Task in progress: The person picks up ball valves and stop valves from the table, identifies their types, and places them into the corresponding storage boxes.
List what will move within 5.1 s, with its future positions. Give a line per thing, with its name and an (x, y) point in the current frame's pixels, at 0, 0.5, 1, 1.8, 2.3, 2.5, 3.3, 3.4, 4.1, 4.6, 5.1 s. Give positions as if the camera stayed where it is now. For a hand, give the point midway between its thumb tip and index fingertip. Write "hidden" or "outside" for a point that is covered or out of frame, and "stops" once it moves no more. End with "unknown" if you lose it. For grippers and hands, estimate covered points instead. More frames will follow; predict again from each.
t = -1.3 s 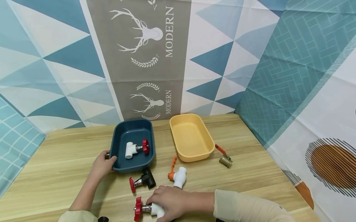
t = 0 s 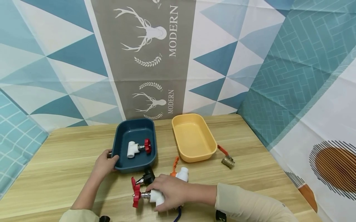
white stop valve with red handwheel: (150, 196) (148, 183) (147, 173) (145, 159) (145, 152) (144, 150) (143, 143) (143, 143) (143, 137) (143, 133) (142, 132)
right hand: (145, 203) (145, 191) (143, 179) (141, 165) (141, 158) (141, 155) (140, 148) (140, 147) (140, 141) (140, 138) (138, 136)

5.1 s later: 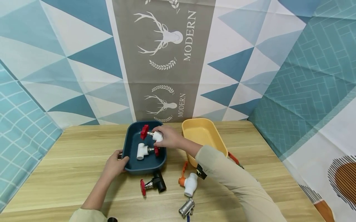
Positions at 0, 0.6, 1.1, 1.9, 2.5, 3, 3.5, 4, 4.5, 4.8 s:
white stop valve with red handwheel: (153, 134) (151, 133) (151, 132) (150, 132) (150, 132) (148, 135) (147, 136) stops
right hand: (149, 139) (148, 136) (147, 136) (147, 135) (146, 136) (145, 139) (143, 140) stops

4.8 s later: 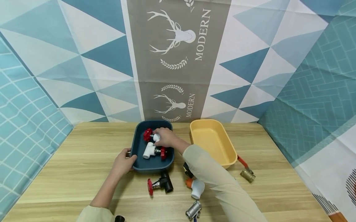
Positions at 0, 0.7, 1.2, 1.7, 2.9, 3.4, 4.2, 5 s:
left hand: (129, 154) (129, 154) (130, 154) (129, 154) (129, 154) (129, 154) (127, 153) (148, 168)
right hand: (150, 139) (150, 140) (152, 141) (152, 142) (156, 138) (160, 138) (166, 137) (167, 139)

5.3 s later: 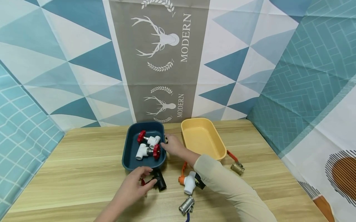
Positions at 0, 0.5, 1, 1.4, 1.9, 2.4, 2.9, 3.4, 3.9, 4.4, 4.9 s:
left hand: (151, 177) (153, 181) (155, 182) (156, 181) (157, 183) (157, 184) (156, 184) (156, 185) (157, 187) (156, 189) (155, 185)

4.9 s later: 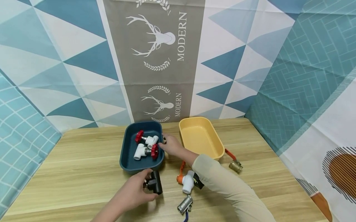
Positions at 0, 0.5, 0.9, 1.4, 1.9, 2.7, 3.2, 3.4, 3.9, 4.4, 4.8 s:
black stop valve with red handwheel: (152, 183) (145, 175) (140, 167) (137, 156) (135, 151) (135, 147) (135, 145) (135, 143) (138, 142) stops
left hand: (153, 185) (145, 176) (140, 167) (135, 157) (133, 151) (133, 147) (132, 145) (133, 144) (135, 142) stops

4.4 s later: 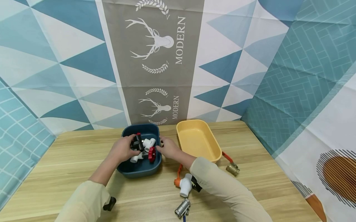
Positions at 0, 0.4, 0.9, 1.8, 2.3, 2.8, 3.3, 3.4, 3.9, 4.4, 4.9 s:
right hand: (154, 142) (153, 141) (154, 142) (154, 141) (154, 142) (154, 141) (153, 142) (153, 142) (154, 141) (157, 139) (164, 135)

